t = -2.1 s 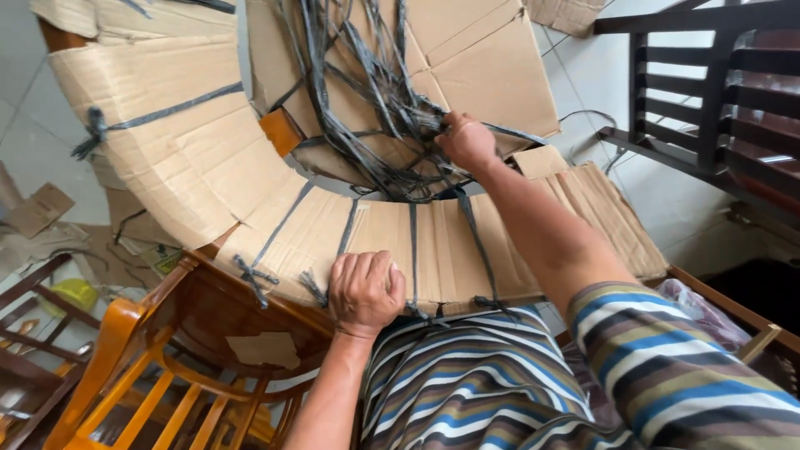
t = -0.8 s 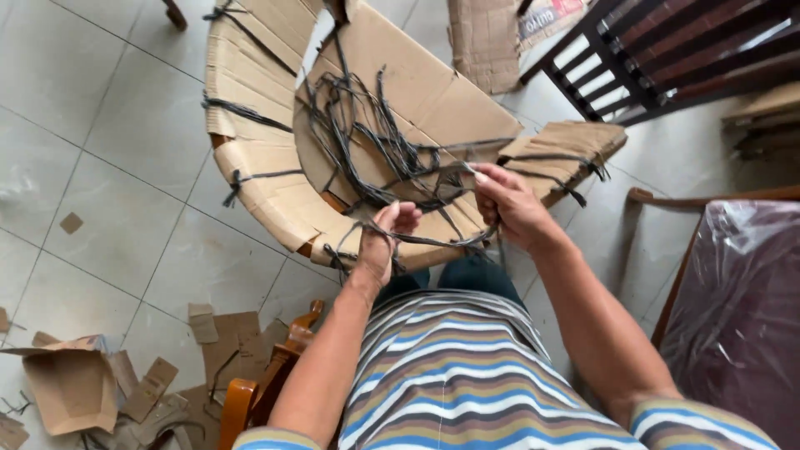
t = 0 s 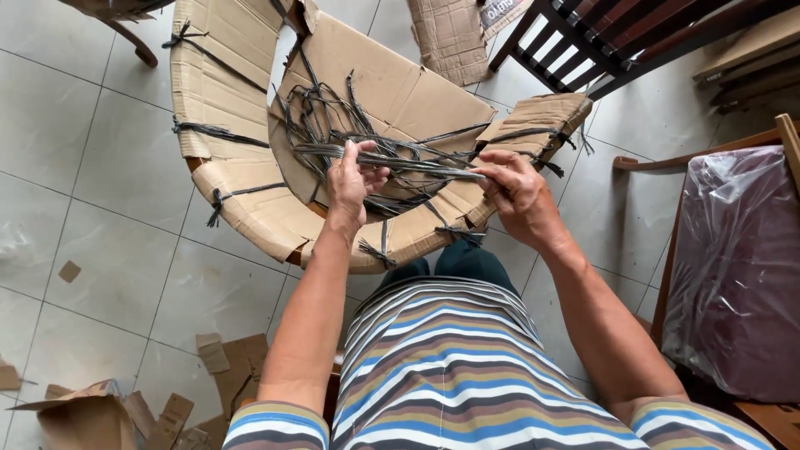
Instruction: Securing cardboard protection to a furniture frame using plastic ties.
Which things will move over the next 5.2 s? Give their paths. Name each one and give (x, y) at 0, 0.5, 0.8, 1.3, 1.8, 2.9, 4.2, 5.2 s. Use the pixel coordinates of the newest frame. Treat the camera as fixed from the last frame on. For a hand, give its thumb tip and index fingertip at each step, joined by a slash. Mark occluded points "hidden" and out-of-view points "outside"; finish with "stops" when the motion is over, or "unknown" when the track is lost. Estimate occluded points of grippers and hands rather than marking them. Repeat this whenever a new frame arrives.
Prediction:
dark gray plastic tie: (406, 164) (406, 165) (455, 164) (465, 220) (485, 232) (506, 236) (439, 177) (491, 210)
left hand: (346, 142)/(372, 145) (290, 145)/(318, 142) (407, 172)/(407, 184) (395, 148)/(407, 166) (374, 142)/(393, 163) (458, 190)/(456, 197) (449, 181)/(450, 189) (496, 208)/(492, 213)
right hand: (480, 181)/(474, 172) (522, 174)/(522, 197) (538, 173)/(523, 194) (536, 245)/(532, 263) (594, 275)/(582, 285) (545, 252)/(533, 254) (482, 235)/(476, 242) (502, 218)/(495, 228)

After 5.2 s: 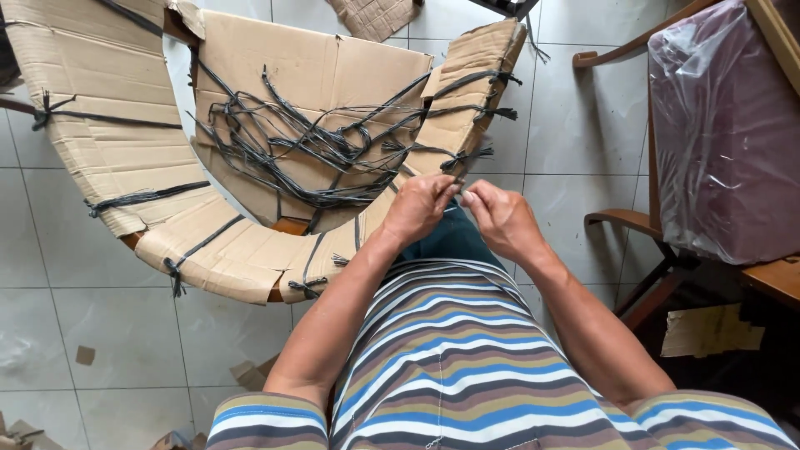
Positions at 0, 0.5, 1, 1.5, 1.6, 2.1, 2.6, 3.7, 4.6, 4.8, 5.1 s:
dark gray plastic tie: (455, 189) (445, 173) (456, 187) (443, 170) (441, 166) (435, 168) (437, 195) (467, 196) (468, 192) (471, 195) (466, 186)
left hand: (458, 185)/(457, 189) (453, 187)/(449, 198) (456, 184)/(450, 191) (463, 169)/(456, 183) (453, 162)/(446, 180) (441, 145)/(432, 171) (445, 207)/(432, 194) (443, 166)/(447, 179) (441, 199)/(434, 211) (454, 175)/(456, 187) (459, 191)/(464, 181)
right hand: (467, 194)/(465, 205) (464, 174)/(453, 166) (482, 190)/(479, 190) (449, 198)/(449, 170) (448, 190)/(453, 168) (436, 188)/(438, 188) (446, 189)/(438, 191) (517, 202)/(513, 217) (529, 197)/(524, 210) (519, 200)/(516, 215) (484, 184)/(483, 201)

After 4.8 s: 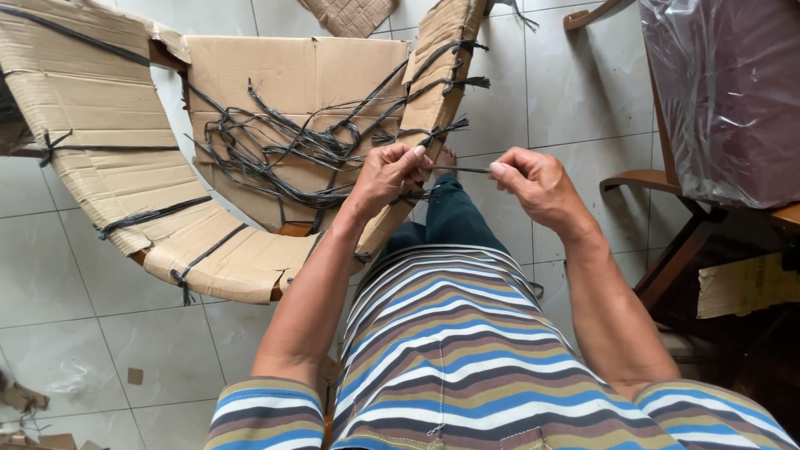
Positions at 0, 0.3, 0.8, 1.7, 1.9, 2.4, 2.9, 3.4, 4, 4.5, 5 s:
dark gray plastic tie: (445, 167) (438, 158) (425, 143) (424, 138) (423, 138) (422, 140) (416, 140) (420, 144) (421, 142) (420, 143) (431, 139)
left hand: (426, 151)/(431, 163) (438, 168)/(442, 157) (437, 166)/(438, 164) (424, 163)/(411, 135) (422, 165)/(410, 136) (426, 163)/(415, 139) (426, 150)/(430, 159) (423, 147)/(428, 155) (423, 146)/(427, 153) (425, 148)/(427, 156) (421, 165)/(413, 135)
right hand: (492, 164)/(493, 181) (447, 152)/(450, 169) (434, 148)/(419, 148) (430, 153)/(431, 149) (430, 153)/(430, 149) (428, 152)/(424, 152) (427, 151)/(430, 142) (435, 150)/(429, 152) (433, 155)/(426, 152) (431, 156)/(430, 161) (427, 155)/(432, 161)

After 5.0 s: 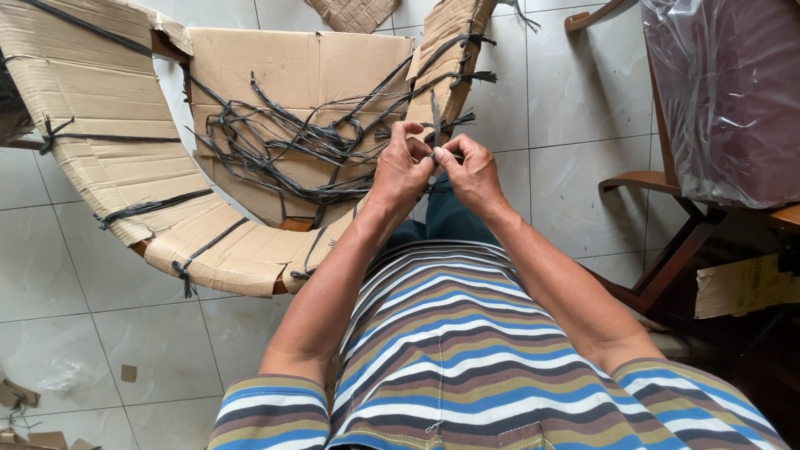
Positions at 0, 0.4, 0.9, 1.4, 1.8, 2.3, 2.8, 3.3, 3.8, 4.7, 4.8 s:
dark gray plastic tie: (436, 135) (427, 139) (427, 139) (426, 144) (430, 158) (408, 153) stops
dark gray plastic tie: hidden hidden hidden hidden hidden hidden hidden (336, 155) (315, 161) (285, 166) (317, 201)
left hand: (428, 160)/(420, 130) (428, 162)/(426, 132) (431, 152)/(427, 137) (429, 163)/(422, 160) (411, 161)/(408, 167) (332, 214)/(326, 215) (313, 227)/(313, 227) (310, 229)/(300, 222) (300, 226)/(297, 223) (303, 221)/(308, 228) (290, 205)/(320, 204)
right hand: (434, 150)/(438, 156) (434, 150)/(434, 146) (433, 157)/(431, 157) (429, 156)/(426, 160) (449, 149)/(452, 156) (526, 175)/(521, 183) (370, 67)/(371, 75) (358, 174)/(354, 171) (335, 170)/(340, 170) (344, 172)/(343, 183) (355, 214)/(351, 219)

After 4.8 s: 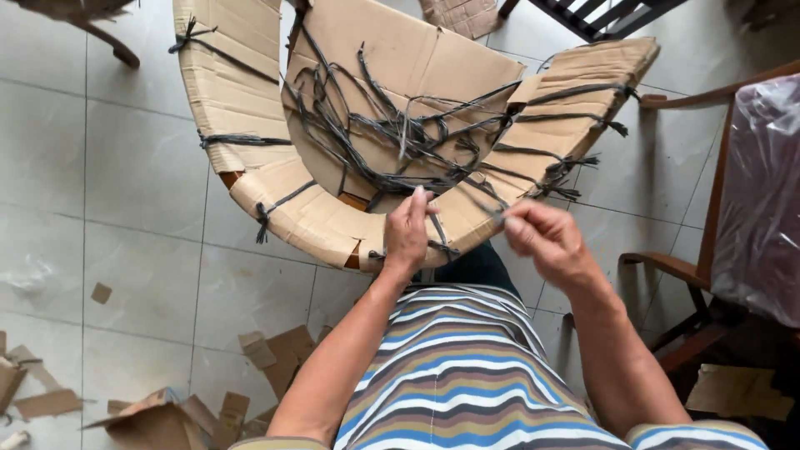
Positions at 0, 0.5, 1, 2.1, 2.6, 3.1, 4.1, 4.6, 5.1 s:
dark gray plastic tie: (469, 198) (476, 249) (496, 248) (546, 244) (592, 250) (565, 216) (525, 280) (486, 229) (531, 267)
left hand: (421, 190)/(435, 197) (377, 125)/(392, 126) (380, 126)/(393, 131) (339, 130)/(349, 138) (435, 160)/(425, 128) (555, 226)/(556, 265) (446, 152)/(462, 174) (461, 176)/(469, 196) (446, 197)/(445, 198)
right hand: (508, 222)/(496, 225) (539, 296)/(534, 299) (571, 299)/(562, 300) (767, 344)/(751, 348) (768, 327)/(779, 308) (499, 291)/(519, 201) (578, 299)/(596, 267) (517, 268)/(501, 265) (553, 261)/(543, 260)

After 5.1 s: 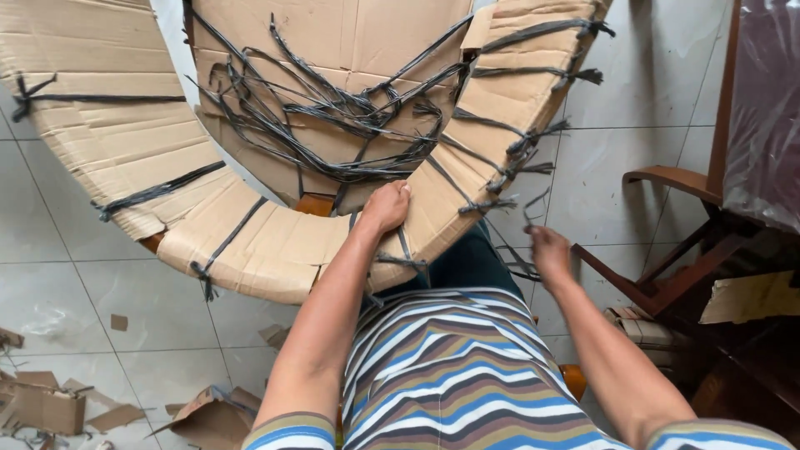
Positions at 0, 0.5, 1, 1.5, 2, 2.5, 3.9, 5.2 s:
dark gray plastic tie: (512, 244) (415, 177) (360, 113) (469, 250) (468, 248) (464, 261) (435, 228) (485, 269)
left hand: (406, 186)/(408, 183) (414, 171)/(412, 188) (370, 128)/(386, 137) (459, 242)/(461, 242) (454, 264)/(446, 271) (468, 266)/(442, 272) (448, 212)/(441, 230) (469, 244)/(466, 250)
right hand: (537, 231)/(526, 230) (457, 239)/(458, 233) (461, 226)/(454, 220) (478, 282)/(474, 283) (505, 260)/(495, 241) (486, 268)/(482, 279) (437, 246)/(437, 245) (530, 289)/(521, 298)

